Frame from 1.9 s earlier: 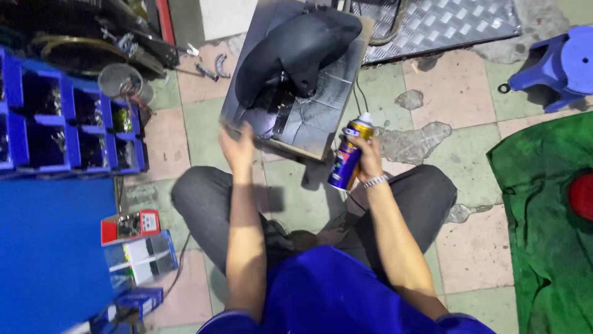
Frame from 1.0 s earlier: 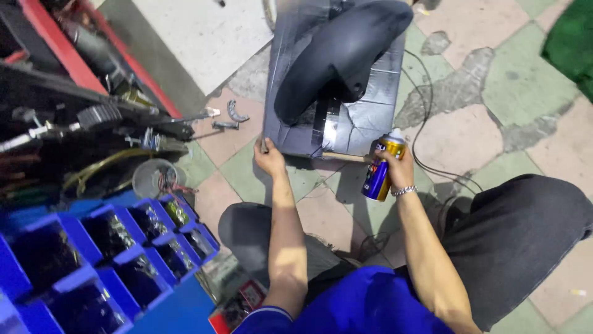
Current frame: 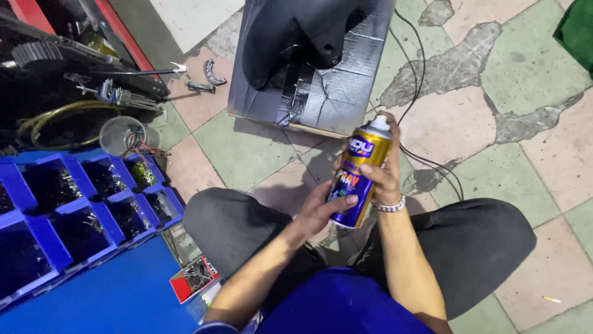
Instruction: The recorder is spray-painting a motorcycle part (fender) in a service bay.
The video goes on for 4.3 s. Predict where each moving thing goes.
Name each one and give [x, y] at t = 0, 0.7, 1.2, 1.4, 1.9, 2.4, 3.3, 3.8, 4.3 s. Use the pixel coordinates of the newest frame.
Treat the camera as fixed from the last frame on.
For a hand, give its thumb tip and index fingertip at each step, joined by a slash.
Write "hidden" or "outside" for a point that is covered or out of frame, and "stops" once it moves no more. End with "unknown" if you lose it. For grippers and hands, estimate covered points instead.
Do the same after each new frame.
gold and blue spray paint can: [360, 174] [438, 114] [390, 89] [402, 77] [447, 60] [437, 106] [385, 120] [410, 88] [414, 79]
left hand: [349, 197]/[354, 183] [342, 217]/[346, 193] [338, 213]/[343, 190] [336, 212]/[338, 194] [337, 214]/[340, 194] [319, 209]/[329, 182] [317, 236]/[326, 204] [315, 242]/[326, 208] [316, 243]/[326, 209]
right hand: [365, 170]/[386, 111] [427, 104]/[503, 73] [379, 78]/[427, 50] [391, 67]/[442, 35] [435, 54]/[503, 27] [423, 105]/[463, 72] [372, 114]/[390, 95] [398, 77]/[437, 53] [401, 72]/[441, 43]

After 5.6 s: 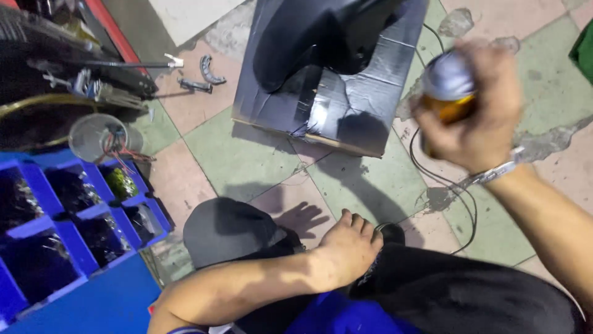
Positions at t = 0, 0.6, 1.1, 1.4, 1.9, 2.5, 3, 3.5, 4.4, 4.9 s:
gold and blue spray paint can: [445, 100] [331, 138] [371, 107] [313, 164] [365, 145] [442, 155] [469, 82] [507, 85] [421, 255] [475, 266]
left hand: [362, 254]/[375, 230] [370, 278]/[377, 250] [371, 291]/[374, 259] [376, 297]/[383, 265] [386, 314]/[393, 284] [257, 122]/[246, 104] [271, 169]/[260, 155] [275, 168]/[263, 153] [325, 217]/[327, 188] [290, 192]/[286, 177]
right hand: [422, 98]/[459, 54] [318, 145]/[317, 116] [357, 98]/[401, 73] [305, 171]/[307, 139] [354, 150]/[361, 113] [420, 159]/[443, 115] [434, 79]/[487, 42] [505, 58]/[588, 28] [452, 234]/[432, 219] [381, 256]/[466, 239]

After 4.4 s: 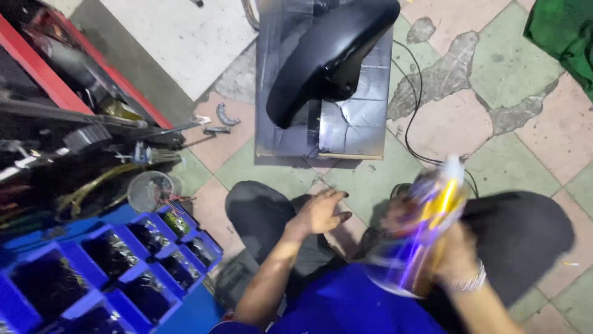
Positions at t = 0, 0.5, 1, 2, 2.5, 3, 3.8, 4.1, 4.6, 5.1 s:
gold and blue spray paint can: [419, 230] [455, 230] [419, 249] [331, 179] [368, 219] [305, 187] [329, 193] [320, 189] [323, 191] [330, 192]
left hand: [347, 217]/[343, 194] [312, 202]/[306, 190] [316, 196]/[312, 181] [292, 166]/[315, 161] [348, 197]/[357, 185] [319, 190]/[303, 174] [340, 187]/[316, 165] [327, 178]/[320, 161] [340, 187]/[322, 169] [328, 188]/[314, 175]
right hand: [436, 212]/[421, 205] [393, 237]/[447, 213] [391, 258]/[395, 225] [425, 188]/[448, 162] [361, 244]/[378, 201] [427, 189]/[450, 164] [432, 182]/[462, 158] [428, 183]/[457, 159] [429, 182]/[457, 159] [435, 185]/[462, 162]

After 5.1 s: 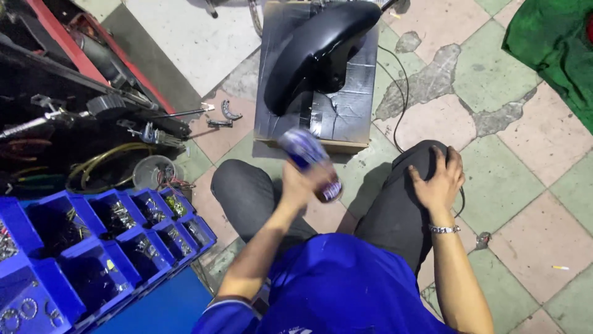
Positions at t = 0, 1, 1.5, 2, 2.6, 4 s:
gold and blue spray paint can: [310, 165] [314, 181] [339, 207] [387, 186] [359, 215] [379, 179]
left hand: [308, 160]/[297, 151] [321, 192]/[314, 169] [334, 218]/[342, 166] [297, 169]/[292, 164] [306, 181]/[299, 173] [306, 182]/[300, 174]
right hand: [410, 169]/[434, 148] [411, 171]/[433, 151] [334, 233]/[333, 194] [420, 177]/[388, 159] [380, 188]/[377, 172] [354, 214]/[345, 187]

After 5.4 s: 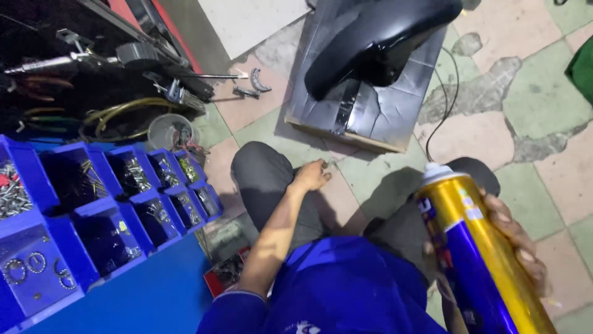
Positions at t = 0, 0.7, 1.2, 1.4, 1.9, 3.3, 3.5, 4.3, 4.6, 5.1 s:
gold and blue spray paint can: [477, 255] [366, 190] [345, 139] [340, 139] [328, 127] [397, 172] [398, 191] [404, 177] [413, 185] [442, 179]
left hand: [328, 171]/[323, 161] [365, 159]/[368, 142] [347, 130]/[350, 124] [337, 125]/[349, 126] [335, 136]/[352, 134] [398, 184]/[387, 151] [355, 158]/[352, 146] [329, 165]/[323, 159] [332, 168]/[326, 160] [332, 171]/[326, 162]
right hand: [410, 197]/[444, 168] [357, 224]/[379, 197] [402, 193]/[438, 169] [398, 186]/[411, 173] [399, 188]/[407, 178] [375, 184]/[392, 162] [376, 203]/[392, 172] [407, 178]/[400, 160] [403, 195]/[392, 169] [400, 188]/[424, 172]

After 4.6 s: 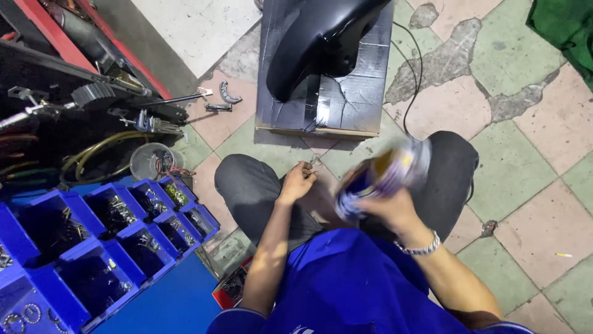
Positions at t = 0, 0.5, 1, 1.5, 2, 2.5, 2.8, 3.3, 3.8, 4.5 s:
gold and blue spray paint can: [382, 178] [413, 167] [420, 170] [394, 178] [395, 187] [391, 180] [375, 187] [397, 162] [373, 189] [373, 180]
right hand: [372, 190]/[361, 166] [376, 183]/[395, 163] [421, 179]/[412, 157] [386, 192]/[385, 164] [386, 171]/[390, 147] [382, 184]/[381, 159] [400, 183]/[383, 162] [373, 171]/[382, 148] [364, 196]/[365, 171] [384, 171]/[372, 157]

